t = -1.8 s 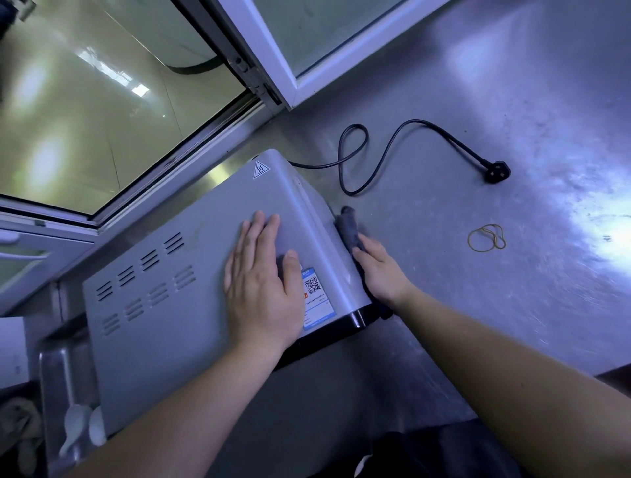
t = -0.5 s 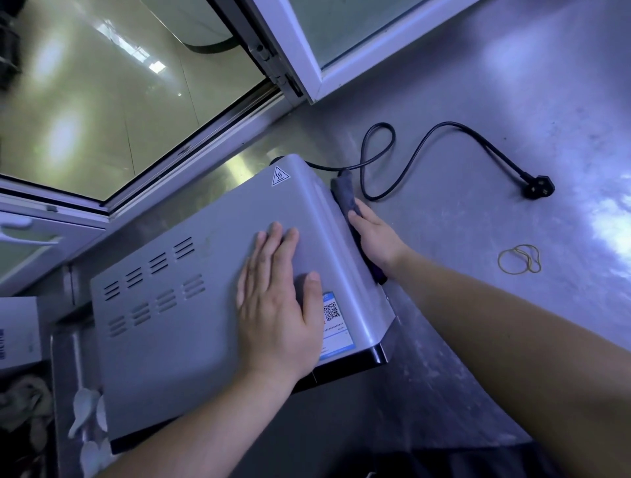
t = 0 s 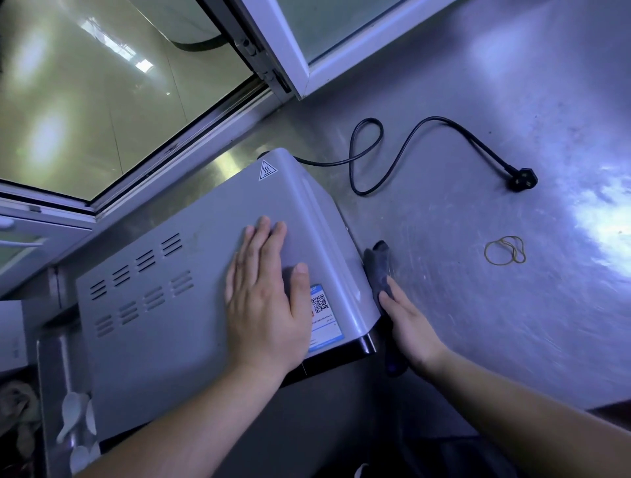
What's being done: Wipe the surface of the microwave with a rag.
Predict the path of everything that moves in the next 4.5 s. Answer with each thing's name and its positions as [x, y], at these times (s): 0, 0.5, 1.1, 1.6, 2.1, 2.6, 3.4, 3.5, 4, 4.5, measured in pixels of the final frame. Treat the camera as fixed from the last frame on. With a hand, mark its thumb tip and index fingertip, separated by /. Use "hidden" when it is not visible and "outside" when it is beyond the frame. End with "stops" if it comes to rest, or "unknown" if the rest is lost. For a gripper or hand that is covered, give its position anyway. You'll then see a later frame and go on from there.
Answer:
silver microwave oven: [222, 288] [222, 288] [222, 288] [222, 288] [222, 288] [222, 288] [222, 288] [222, 288] [222, 288] [238, 294]
dark gray and purple rag: [382, 289] [364, 302] [337, 207] [358, 270] [302, 163] [351, 224] [354, 281] [342, 267] [252, 213] [214, 248]
left hand: [295, 265]/[277, 226] [295, 265]/[276, 226] [293, 265]/[276, 227] [296, 266]/[276, 227] [296, 265]/[275, 225] [297, 266]/[276, 227] [285, 265]/[274, 226] [283, 268]/[273, 226] [239, 297]/[225, 262] [164, 383]/[131, 368]
right hand: [380, 290]/[374, 269] [373, 330]/[369, 281] [338, 209]/[327, 188] [363, 290]/[355, 248] [308, 175]/[297, 153] [352, 221]/[347, 208] [346, 294]/[352, 247] [341, 281]/[337, 238] [275, 234]/[255, 206] [224, 263]/[201, 231]

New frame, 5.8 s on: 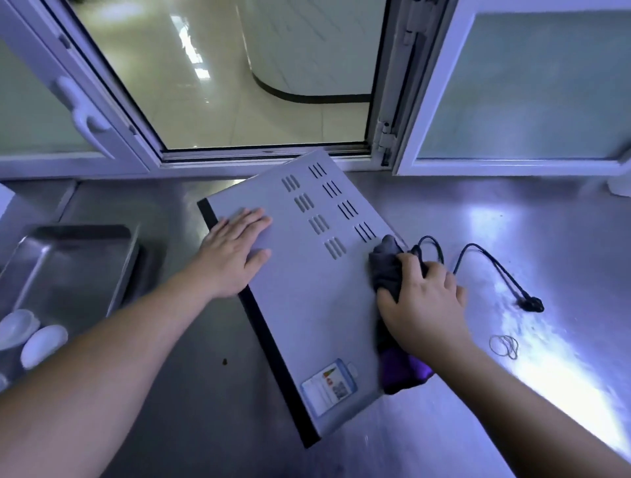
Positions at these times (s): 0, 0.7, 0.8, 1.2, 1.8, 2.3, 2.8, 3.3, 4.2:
silver microwave oven: [320, 281] [319, 280] [320, 281] [311, 280] [290, 266] [302, 255] stops
dark gray and purple rag: [394, 310] [384, 338] [383, 337] [362, 337] [315, 338] [440, 330] [394, 408] [377, 402] [380, 396]
left hand: [265, 247]/[266, 217] [304, 339]/[287, 297] [309, 342]/[285, 299] [295, 338]/[276, 294] [254, 317]/[245, 274] [303, 275]/[295, 252] [371, 259]/[364, 235] stops
right hand: [389, 294]/[404, 269] [369, 328]/[381, 286] [368, 329]/[379, 285] [349, 341]/[368, 291] [313, 382]/[313, 337] [454, 306]/[451, 298] [396, 374]/[390, 387] [380, 386]/[373, 369] [380, 407]/[381, 377]

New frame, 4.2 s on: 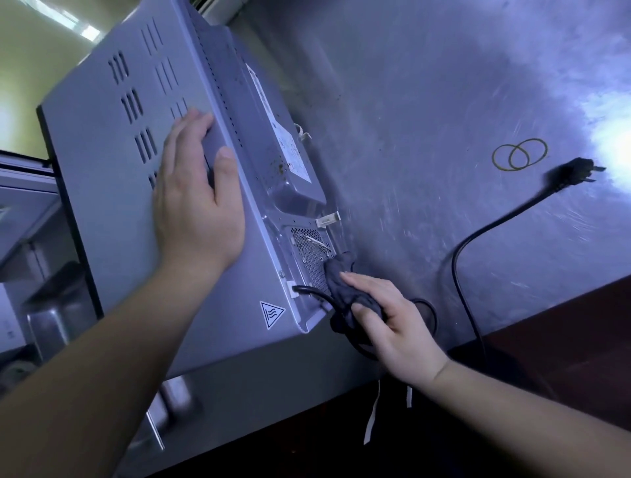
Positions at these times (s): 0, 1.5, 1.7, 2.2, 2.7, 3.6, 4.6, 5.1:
dark gray and purple rag: [350, 296] [333, 266] [329, 256] [343, 290] [326, 252] [322, 255] [328, 254] [331, 237]
right hand: [357, 305]/[341, 276] [341, 268]/[320, 241] [331, 247]/[315, 219] [354, 295]/[325, 272] [333, 259]/[318, 228] [341, 269]/[315, 241] [339, 258]/[320, 236] [336, 243]/[323, 224]

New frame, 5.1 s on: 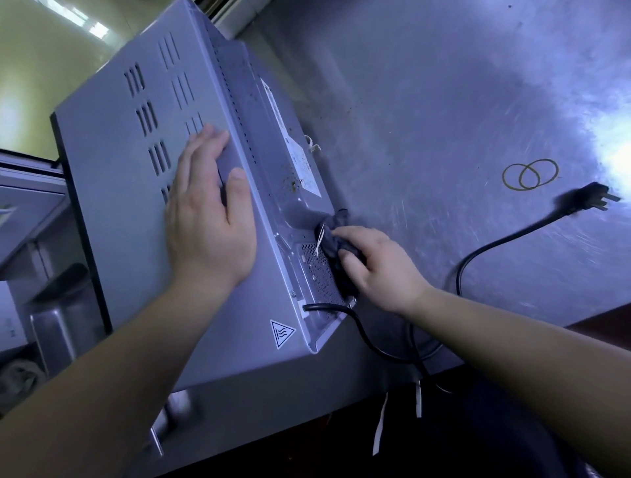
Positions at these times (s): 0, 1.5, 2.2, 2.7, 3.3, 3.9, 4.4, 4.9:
dark gray and purple rag: [339, 252] [357, 256] [279, 164] [260, 68] [254, 126] [307, 223] [335, 201] [338, 207]
left hand: [226, 170]/[218, 132] [226, 170]/[218, 135] [224, 173]/[217, 134] [225, 177]/[218, 137] [224, 182]/[216, 138] stops
right hand: [344, 258]/[332, 239] [364, 263]/[347, 231] [269, 143]/[265, 136] [227, 17]/[239, 34] [246, 104]/[255, 109] [325, 237]/[306, 201] [337, 182]/[322, 171] [339, 203]/[328, 195]

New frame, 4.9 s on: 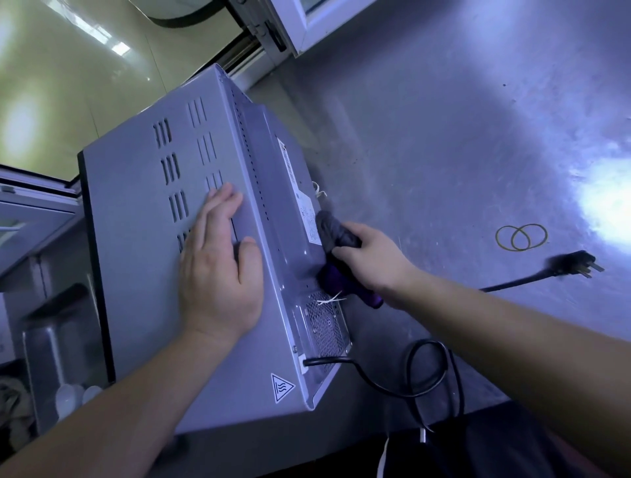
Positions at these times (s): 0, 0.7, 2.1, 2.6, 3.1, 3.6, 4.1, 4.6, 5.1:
dark gray and purple rag: [340, 256] [317, 205] [321, 212] [286, 146] [308, 161] [315, 169] [336, 234] [344, 244] [342, 241]
right hand: [342, 254]/[331, 244] [311, 182]/[305, 172] [316, 187]/[312, 189] [280, 130]/[273, 122] [297, 127]/[293, 131] [308, 142]/[304, 147] [334, 210]/[329, 219] [332, 218]/[328, 224] [333, 212]/[333, 222]

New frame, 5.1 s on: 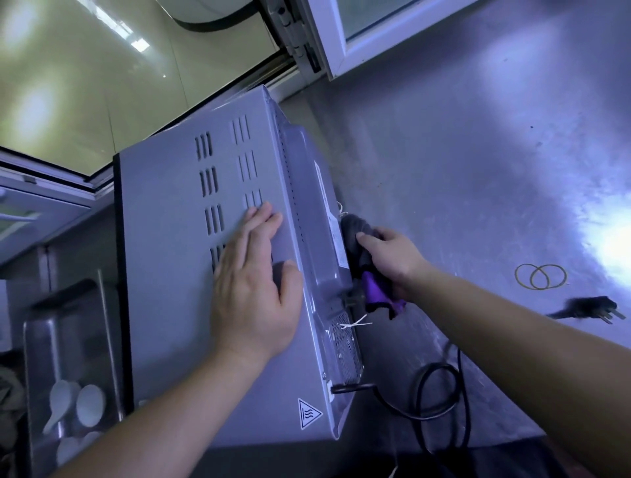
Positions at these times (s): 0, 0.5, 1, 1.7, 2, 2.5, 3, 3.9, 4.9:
dark gray and purple rag: [365, 264] [309, 148] [291, 106] [290, 114] [304, 128] [337, 177] [335, 163] [296, 160] [322, 257]
left hand: [278, 261]/[274, 217] [282, 261]/[273, 218] [258, 173]/[246, 140] [260, 174]/[246, 137] [260, 173]/[246, 138] [260, 173]/[246, 138] [260, 172]/[246, 138] [251, 170]/[246, 138] [250, 168]/[246, 137]
right hand: [359, 235]/[357, 244] [307, 134]/[297, 122] [284, 86]/[281, 73] [281, 102]/[271, 94] [301, 112]/[294, 116] [325, 150]/[324, 160] [318, 139]/[319, 147] [301, 164]/[285, 144] [329, 271]/[328, 232]

